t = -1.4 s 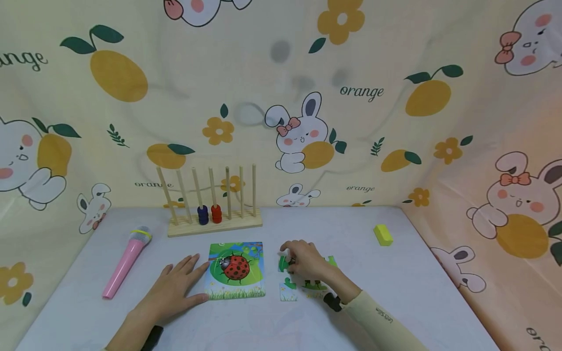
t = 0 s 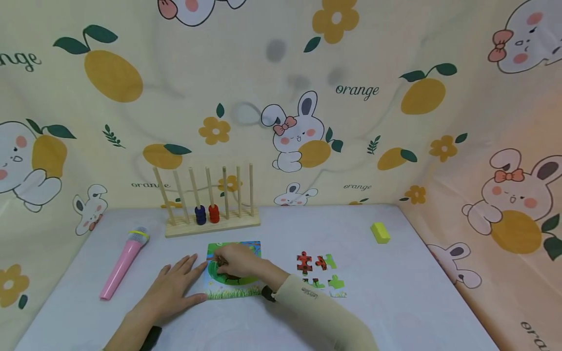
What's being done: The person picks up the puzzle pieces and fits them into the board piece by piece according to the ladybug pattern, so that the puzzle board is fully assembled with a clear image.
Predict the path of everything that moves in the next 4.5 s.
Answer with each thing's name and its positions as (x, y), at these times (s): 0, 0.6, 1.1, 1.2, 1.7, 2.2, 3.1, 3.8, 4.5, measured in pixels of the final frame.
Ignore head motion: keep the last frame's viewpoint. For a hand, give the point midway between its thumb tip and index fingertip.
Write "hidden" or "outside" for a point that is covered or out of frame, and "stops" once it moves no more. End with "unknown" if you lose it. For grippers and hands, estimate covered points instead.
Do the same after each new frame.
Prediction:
right hand: (221, 268) (219, 268) (219, 270) (219, 270) (220, 270) (220, 268) (217, 294) unknown

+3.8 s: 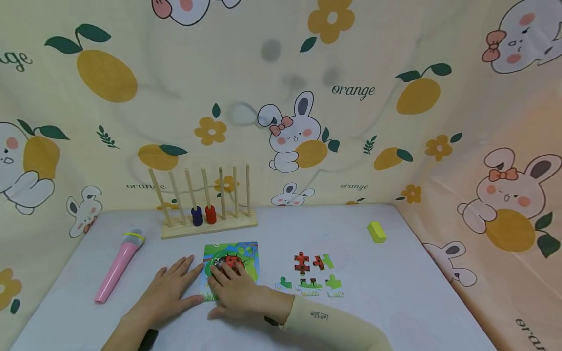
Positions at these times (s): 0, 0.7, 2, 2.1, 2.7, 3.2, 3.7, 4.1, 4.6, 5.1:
red spotted puzzle piece: (301, 262) (301, 262) (300, 262) (300, 262) (300, 262) (301, 261) (290, 258) (258, 258) (231, 265) (228, 269)

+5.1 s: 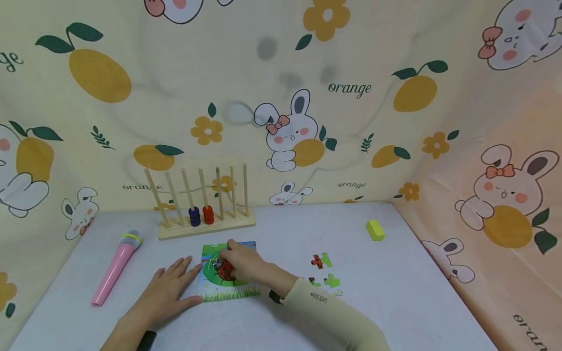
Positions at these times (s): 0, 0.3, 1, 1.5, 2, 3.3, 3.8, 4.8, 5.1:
right hand: (231, 269) (231, 268) (228, 269) (226, 269) (227, 269) (234, 290) (234, 290) (322, 260) (323, 262)

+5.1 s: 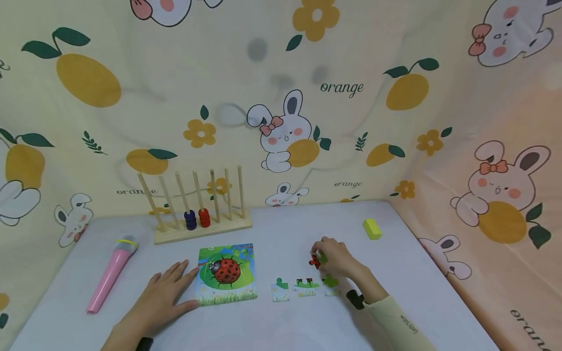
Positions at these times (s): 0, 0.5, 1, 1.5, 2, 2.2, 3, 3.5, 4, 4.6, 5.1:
red and green puzzle piece: (317, 259) (317, 259) (318, 259) (316, 259) (289, 258) (271, 262) (240, 267) stops
right hand: (321, 262) (321, 263) (322, 262) (319, 259) (291, 258) (273, 261) (242, 266) stops

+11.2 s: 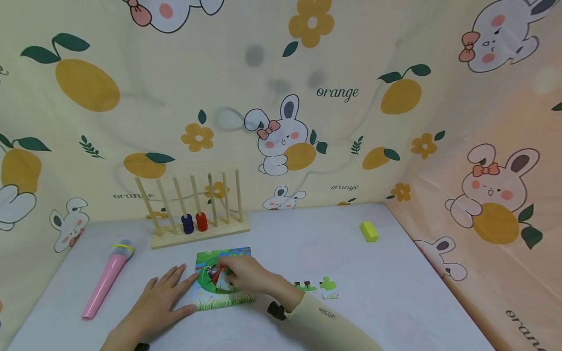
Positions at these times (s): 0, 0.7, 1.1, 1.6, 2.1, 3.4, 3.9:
pale blue grass corner puzzle piece: (224, 280) (207, 291) (205, 293) (205, 294) stops
right hand: (227, 276) (208, 287) (206, 289) (208, 291) (208, 293) stops

